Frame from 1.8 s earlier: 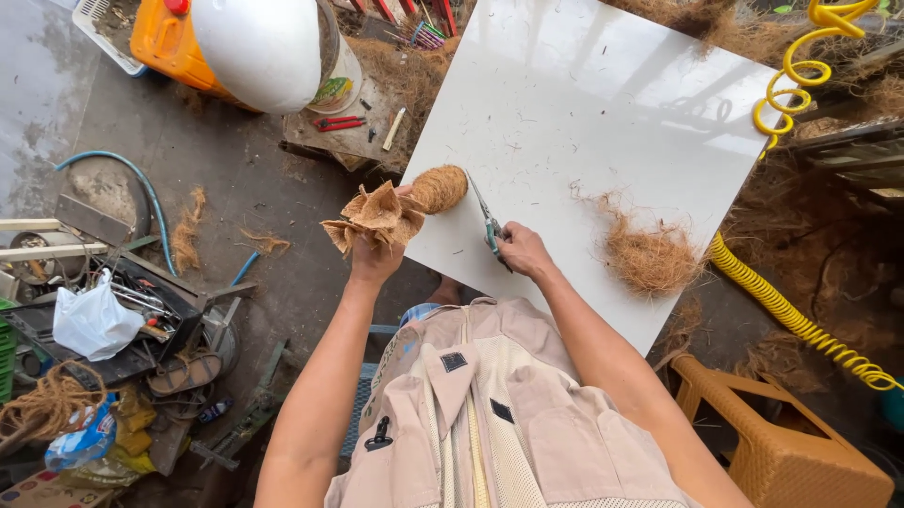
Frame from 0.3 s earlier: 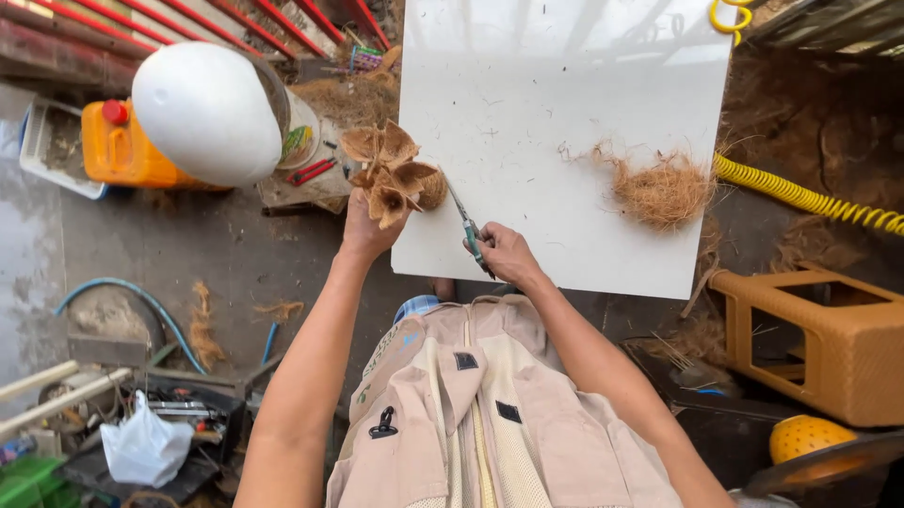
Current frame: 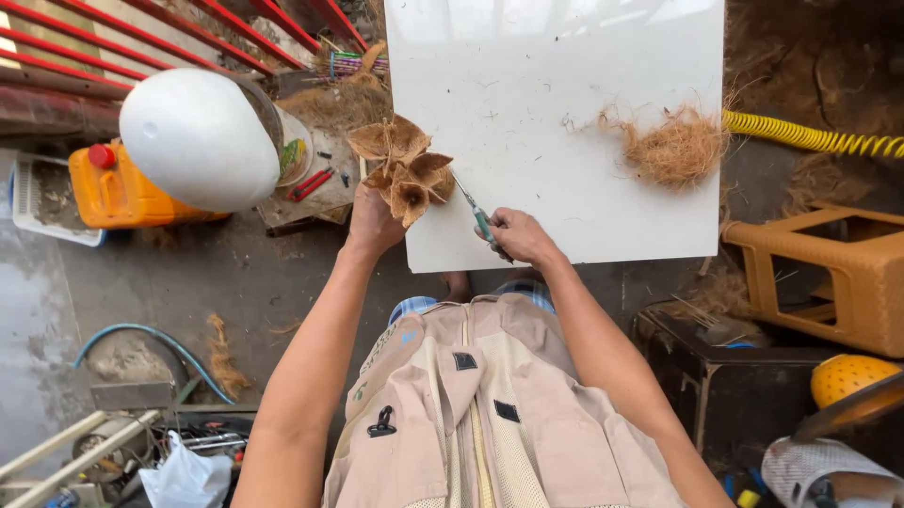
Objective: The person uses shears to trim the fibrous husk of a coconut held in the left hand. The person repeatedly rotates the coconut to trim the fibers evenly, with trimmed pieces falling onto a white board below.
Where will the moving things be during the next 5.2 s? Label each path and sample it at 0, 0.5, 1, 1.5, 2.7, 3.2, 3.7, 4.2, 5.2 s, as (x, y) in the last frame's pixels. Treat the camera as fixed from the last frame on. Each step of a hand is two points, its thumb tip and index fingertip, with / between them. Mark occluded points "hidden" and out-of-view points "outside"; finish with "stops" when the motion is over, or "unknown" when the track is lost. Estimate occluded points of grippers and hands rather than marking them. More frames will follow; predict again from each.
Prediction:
coconut-fiber vase with brown flowers: (407, 169) (405, 166) (404, 167) (403, 167) (375, 198) (360, 211) (362, 199) (359, 197) (369, 186)
green-handled metal shears: (479, 216) (477, 219) (476, 220) (476, 221) (465, 216) (469, 213) (452, 220) (453, 219) (438, 230)
left hand: (429, 186)/(422, 172) (424, 185)/(420, 178) (424, 182)/(425, 170) (418, 188)/(420, 174) (403, 214)/(399, 191) (394, 221)/(387, 194) (390, 203)/(381, 180) (398, 203)/(376, 186) (405, 189)/(379, 181)
right hand: (480, 228)/(492, 236) (477, 235)/(487, 244) (479, 236)/(486, 245) (479, 239)/(484, 247) (473, 239)/(478, 239) (475, 236)/(480, 236) (451, 241)/(463, 241) (450, 242)/(461, 241) (436, 255)/(446, 251)

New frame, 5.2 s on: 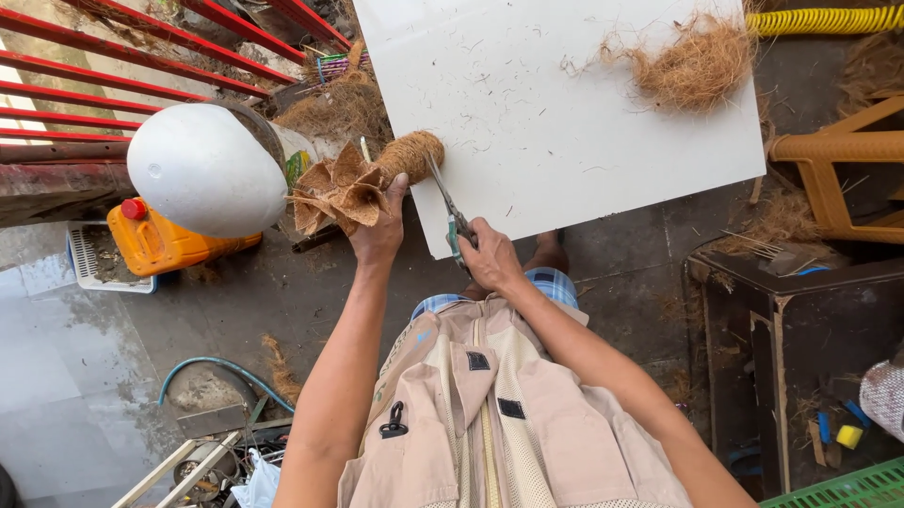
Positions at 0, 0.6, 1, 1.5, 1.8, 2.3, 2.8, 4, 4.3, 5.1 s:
coconut-fiber vase with brown flowers: (370, 181) (367, 178) (359, 185) (351, 189) (349, 188) (350, 182) (354, 197) (363, 210) (374, 211) (383, 220)
green-handled metal shears: (453, 213) (463, 198) (456, 195) (466, 192) (458, 197) (445, 200) (468, 187) (480, 188) (479, 178) (496, 171)
left hand: (407, 176)/(379, 174) (398, 168)/(368, 170) (389, 183)/(359, 171) (367, 209)/(376, 186) (371, 191)/(349, 171) (369, 178)/(342, 176) (379, 196)/(359, 172) (387, 211)/(371, 183) (392, 215)/(380, 182) (412, 199)/(383, 204)
right hand: (456, 238)/(467, 233) (457, 222)/(468, 224) (456, 215)/(470, 213) (469, 211)/(482, 208) (460, 222)/(468, 212) (451, 231)/(465, 223) (475, 207)/(490, 209) (499, 205)/(507, 198) (501, 195)/(512, 187) (518, 189)/(532, 182)

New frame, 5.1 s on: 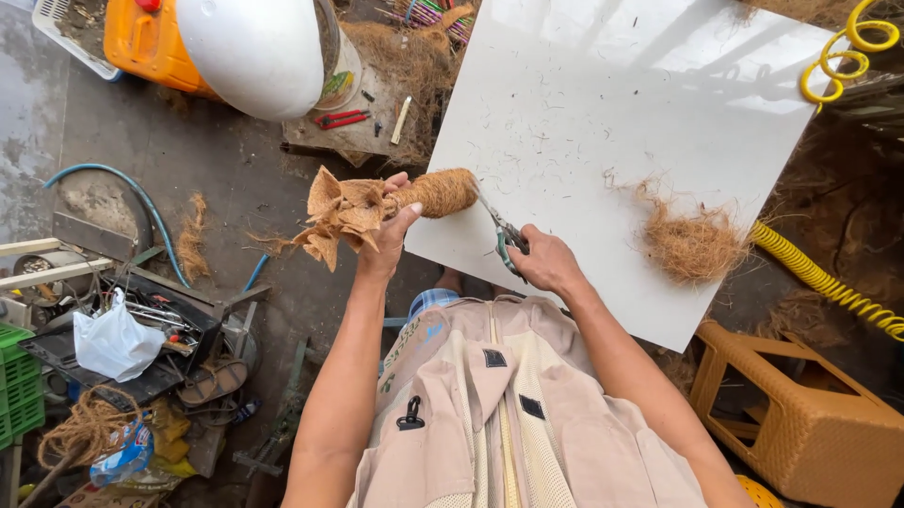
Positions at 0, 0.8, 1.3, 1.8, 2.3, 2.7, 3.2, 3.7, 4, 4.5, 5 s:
coconut-fiber vase with brown flowers: (387, 207) (392, 208) (387, 213) (388, 214) (392, 214) (397, 217) (402, 221) (404, 223) (405, 224) (411, 220) (417, 216)
green-handled metal shears: (500, 226) (505, 221) (502, 227) (496, 232) (489, 236) (513, 238) (509, 230) (505, 234) (515, 234) (507, 234) (513, 239)
left hand: (422, 208)/(396, 194) (418, 217)/(407, 189) (412, 223)/(390, 200) (412, 225)/(395, 201) (416, 223)/(399, 199) (419, 226)/(409, 202) (420, 230)/(414, 208) (422, 232)/(420, 212) (421, 232)/(422, 214) (427, 223)/(431, 208) (444, 223)/(439, 200)
right hand: (507, 253)/(520, 252) (509, 247)/(525, 243) (509, 254)/(525, 250) (499, 265)/(515, 258) (493, 269)/(508, 262) (522, 260)/(533, 258) stops

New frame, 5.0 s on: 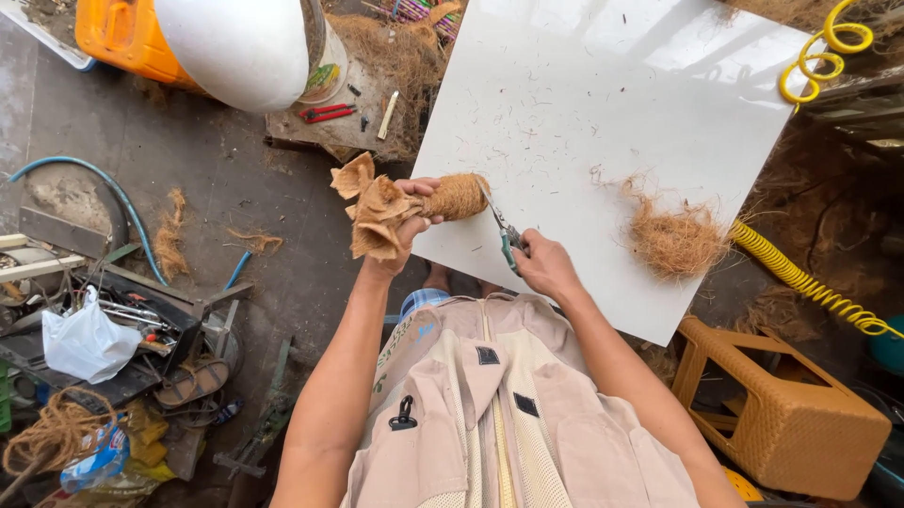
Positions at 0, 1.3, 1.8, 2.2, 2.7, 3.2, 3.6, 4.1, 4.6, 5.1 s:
coconut-fiber vase with brown flowers: (407, 205) (405, 198) (397, 184) (391, 173) (409, 160) (409, 158) (420, 140) (412, 123) (412, 105) (435, 90)
green-handled metal shears: (503, 230) (516, 215) (501, 223) (501, 215) (501, 211) (513, 196) (498, 196) (486, 190) (474, 184) (465, 188)
left hand: (434, 212)/(429, 188) (429, 193)/(422, 180) (418, 171)/(412, 163) (421, 176)/(402, 155) (452, 166)/(424, 143) (458, 160)/(406, 143) (475, 159)/(439, 137) (455, 144)/(432, 118) (464, 117)/(425, 86) (458, 130)/(450, 104)
right hand: (513, 251)/(519, 249) (525, 238)/(531, 238) (502, 245)/(512, 245) (508, 240)/(516, 239) (503, 231)/(513, 234) (512, 224)/(518, 226) (497, 221)/(502, 225) (483, 208)/(487, 217) (467, 204)/(473, 211) (457, 205)/(461, 214)

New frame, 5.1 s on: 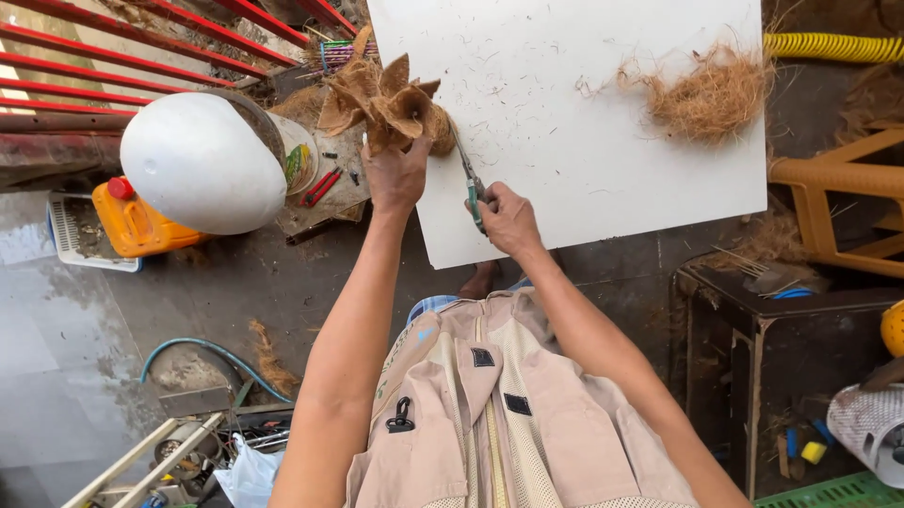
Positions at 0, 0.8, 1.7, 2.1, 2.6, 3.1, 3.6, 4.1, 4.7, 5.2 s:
coconut-fiber vase with brown flowers: (388, 113) (351, 148) (350, 188) (375, 209) (374, 213) (360, 212) (351, 201) (386, 179) (405, 212) (399, 214)
green-handled metal shears: (472, 181) (470, 175) (519, 237) (474, 229) (491, 231) (482, 238) (484, 232) (476, 261) (495, 252) (479, 255)
left hand: (431, 134)/(409, 116) (368, 169)/(374, 130) (392, 186)/(369, 190) (412, 209)/(389, 198) (417, 213)/(387, 211) (399, 210)/(361, 193) (379, 201)/(368, 191) (411, 211)/(399, 187) (412, 219)/(398, 207) (428, 229)/(392, 211)
right hand: (474, 201)/(482, 206) (467, 200)/(481, 200) (514, 263)/(523, 252) (480, 248)/(493, 248) (495, 259)/(503, 259) (491, 259)/(499, 255) (488, 259)/(498, 253) (489, 283)/(498, 286) (491, 278)/(504, 270) (489, 277)/(494, 269)

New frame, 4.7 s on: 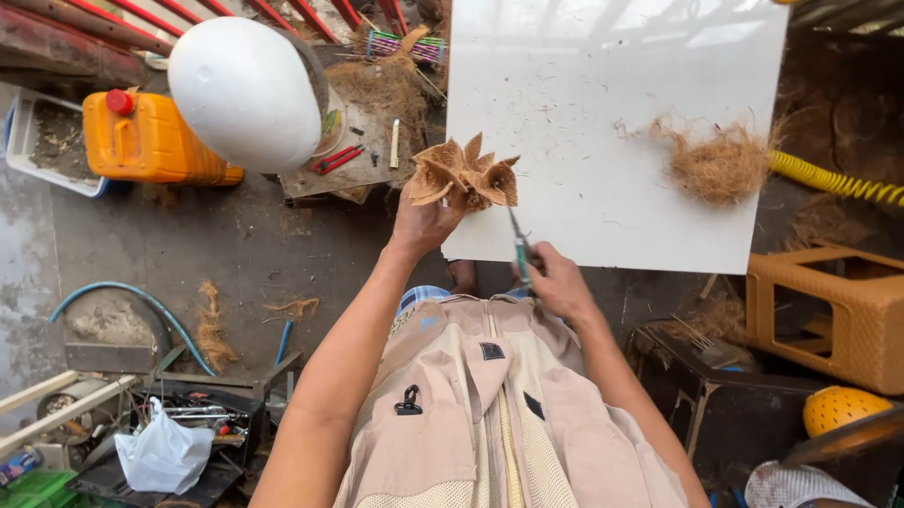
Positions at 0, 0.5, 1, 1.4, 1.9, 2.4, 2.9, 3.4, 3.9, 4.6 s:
coconut-fiber vase with brown flowers: (463, 176) (459, 175) (454, 179) (442, 181) (445, 176) (452, 175) (419, 211) (439, 268) (499, 191) (482, 139)
green-handled metal shears: (520, 244) (505, 243) (507, 243) (516, 236) (518, 214) (542, 224) (609, 208) (689, 144) (676, 201) (580, 209)
left hand: (468, 184)/(457, 171) (483, 196)/(452, 171) (485, 205)/(456, 163) (453, 215)/(458, 217) (457, 195)/(454, 180) (492, 196)/(476, 185) (459, 204)/(451, 199) (489, 248)/(461, 237) (523, 195)/(500, 176) (486, 170)/(489, 176)
right hand: (513, 265)/(521, 265) (511, 265)/(513, 261) (516, 261)/(519, 261) (525, 255)/(526, 256) (528, 243)/(529, 240) (548, 251)/(549, 249) (617, 232)/(621, 228) (681, 173)/(678, 166) (673, 222)/(668, 214) (580, 232)/(581, 233)

